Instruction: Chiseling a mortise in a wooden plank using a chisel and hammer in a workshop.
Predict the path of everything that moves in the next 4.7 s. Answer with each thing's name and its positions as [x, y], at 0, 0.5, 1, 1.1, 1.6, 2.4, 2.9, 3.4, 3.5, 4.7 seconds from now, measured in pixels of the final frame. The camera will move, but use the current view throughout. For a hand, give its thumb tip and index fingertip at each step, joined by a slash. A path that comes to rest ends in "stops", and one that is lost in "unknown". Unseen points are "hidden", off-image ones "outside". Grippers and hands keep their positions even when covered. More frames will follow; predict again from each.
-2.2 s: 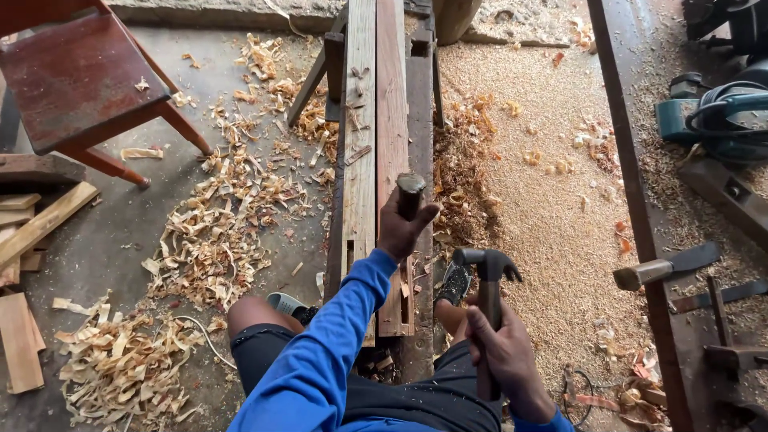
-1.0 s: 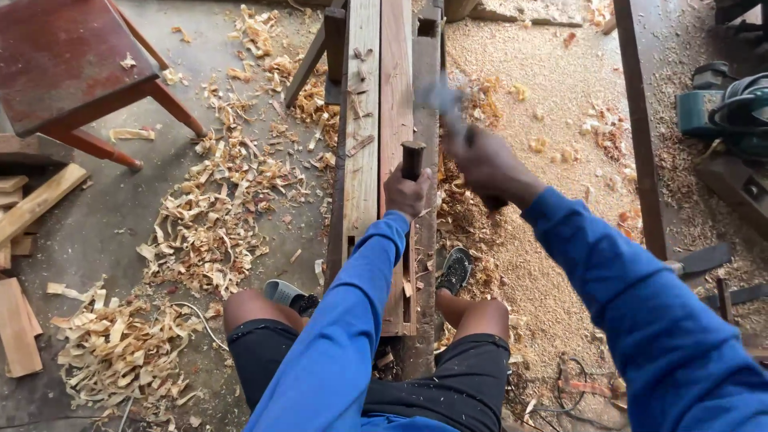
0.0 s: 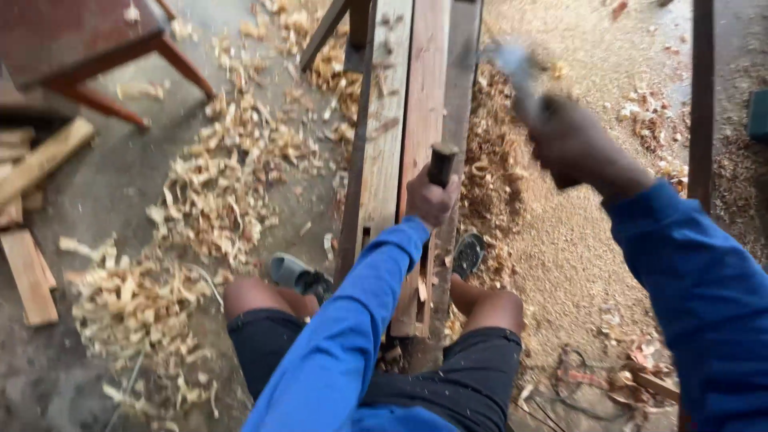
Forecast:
narrow wooden-handled chisel: [438, 180] [448, 216] [425, 283] [424, 310] [444, 371] [427, 352] [441, 358] [443, 369] [440, 350] [439, 360]
claw hammer: [534, 110] [547, 232] [513, 406] [505, 397] [490, 387] [514, 431] outside outside [460, 386] outside
left hand: [456, 180]/[446, 173] [473, 211]/[468, 218] [449, 297]/[442, 268] [445, 319]/[440, 297] [467, 403]/[467, 389] [428, 374]/[437, 375] [445, 385]/[457, 381] [451, 404]/[454, 390] [444, 387]/[450, 380] [460, 379]/[455, 374]
right hand: [532, 106]/[530, 123] [534, 236]/[530, 248] [508, 397]/[501, 411] [497, 397]/[493, 411] [478, 388]/[476, 399] outside/[502, 428] outside [457, 431]/[465, 426] [453, 411]/[466, 401] outside

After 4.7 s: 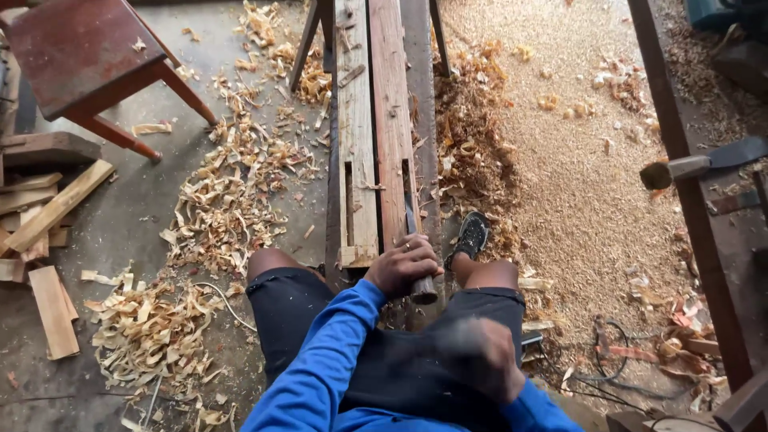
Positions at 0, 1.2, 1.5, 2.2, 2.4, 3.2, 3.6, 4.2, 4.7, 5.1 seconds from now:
narrow wooden-handled chisel: [418, 258] [415, 251] [413, 250] [422, 142] [415, 245] [399, 150] [397, 111] [402, 124] [416, 140] [416, 175]
claw hammer: [456, 346] [461, 377] [458, 374] [472, 316] [475, 335] [491, 331] [498, 320] [501, 275] [513, 164] [489, 244]
left hand: [441, 273]/[435, 268] [426, 261]/[429, 257] [423, 257]/[426, 255] [444, 142]/[438, 141] [428, 269]/[427, 258] [428, 133]/[418, 140] [428, 105]/[414, 113] [432, 120]/[421, 125] [439, 137]/[432, 134] [448, 177]/[431, 166]
right hand: [449, 342]/[459, 339] [454, 337]/[458, 330] [448, 341]/[455, 333] [457, 319]/[467, 317] [456, 332]/[465, 329] [468, 335]/[475, 324] [479, 323]/[479, 319] [488, 278]/[481, 294] [481, 142]/[482, 131] [476, 249]/[471, 259]

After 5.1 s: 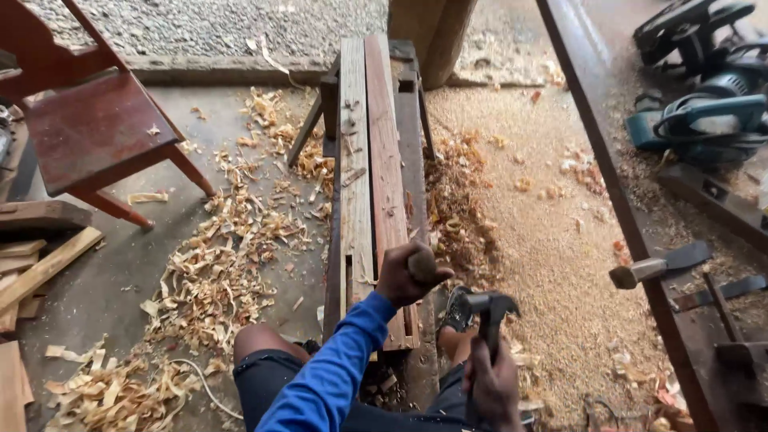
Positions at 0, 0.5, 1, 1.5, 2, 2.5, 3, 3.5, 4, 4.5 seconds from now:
narrow wooden-handled chisel: [419, 268] [417, 217] [417, 192] [436, 211] [415, 205] [400, 204] [412, 218] [415, 214] [411, 216] [417, 248]
claw hammer: [490, 334] [448, 336] [436, 329] [435, 334] [437, 334] [437, 333] [435, 333] [522, 248] [464, 246] [494, 385]
left hand: [451, 272]/[433, 259] [443, 198]/[430, 202] [433, 168]/[430, 188] [468, 191]/[454, 189] [440, 185]/[430, 183] [419, 185]/[410, 178] [431, 199]/[422, 194] [434, 204]/[425, 194] [431, 205]/[423, 201] [442, 229]/[429, 237]
right hand: [477, 339]/[472, 348] [426, 336]/[436, 346] [418, 326]/[426, 334] [416, 331]/[424, 338] [417, 332]/[426, 341] [417, 333]/[424, 340] [414, 331]/[422, 339] [513, 255]/[503, 256] [454, 254]/[457, 262] [483, 387]/[478, 401]

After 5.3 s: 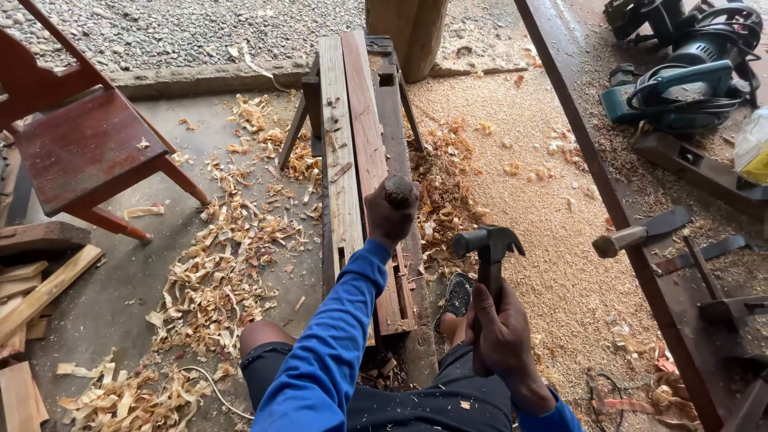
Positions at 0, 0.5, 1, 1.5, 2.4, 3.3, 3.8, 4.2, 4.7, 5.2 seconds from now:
narrow wooden-handled chisel: [397, 202] [396, 199] [396, 198] [400, 218] [378, 221] [379, 187] [370, 206] [395, 248] [431, 365] [425, 356]
claw hammer: [490, 282] [495, 235] [423, 196] [483, 347] [498, 363] [500, 354] [497, 354] [494, 354] [495, 355] [496, 367]
left hand: [417, 187]/[411, 184] [412, 186]/[406, 184] [408, 191]/[403, 189] [416, 204]/[402, 191] [400, 202]/[386, 211] [396, 170]/[386, 176] [391, 184]/[385, 194] [425, 253]/[410, 243] [449, 396]/[456, 383] [436, 383]/[442, 374]
right hand: [480, 288]/[474, 298] [485, 248]/[475, 247] [420, 206]/[437, 209] [472, 344]/[472, 360] [501, 353]/[490, 370] [500, 351]/[489, 368] [500, 350]/[488, 366] [498, 346]/[485, 364] [498, 347]/[485, 366] [496, 358]/[485, 375]

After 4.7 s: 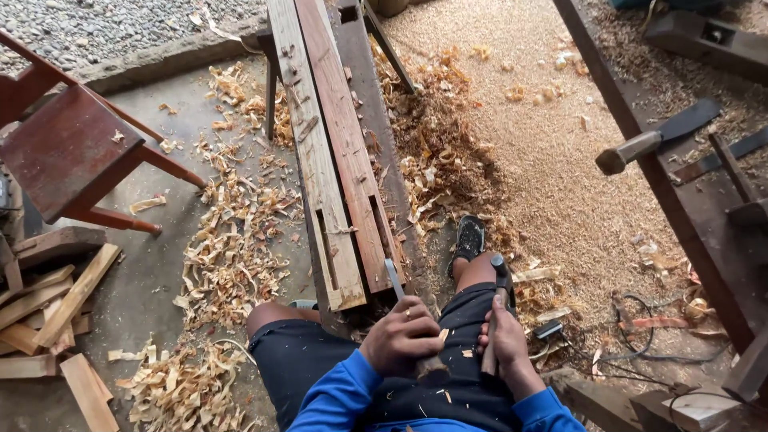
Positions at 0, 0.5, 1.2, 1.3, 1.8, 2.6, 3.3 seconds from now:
narrow wooden-handled chisel: [414, 330] [412, 320] [398, 301] [400, 310] [404, 308] stops
claw hammer: [497, 307] [495, 319] [474, 403] outside outside [490, 417] [480, 417]
left hand: [436, 357]/[440, 345] [426, 345]/[431, 336] [425, 320]/[419, 318] [431, 317]/[420, 318] [432, 319]/[426, 317] [426, 321]/[425, 315] [423, 319]/[425, 311]
right hand: [499, 298]/[488, 318] [493, 311]/[484, 329] [455, 406]/[463, 380] outside/[472, 420] [464, 419]/[479, 393] [464, 431]/[477, 390] [463, 398]/[466, 381]

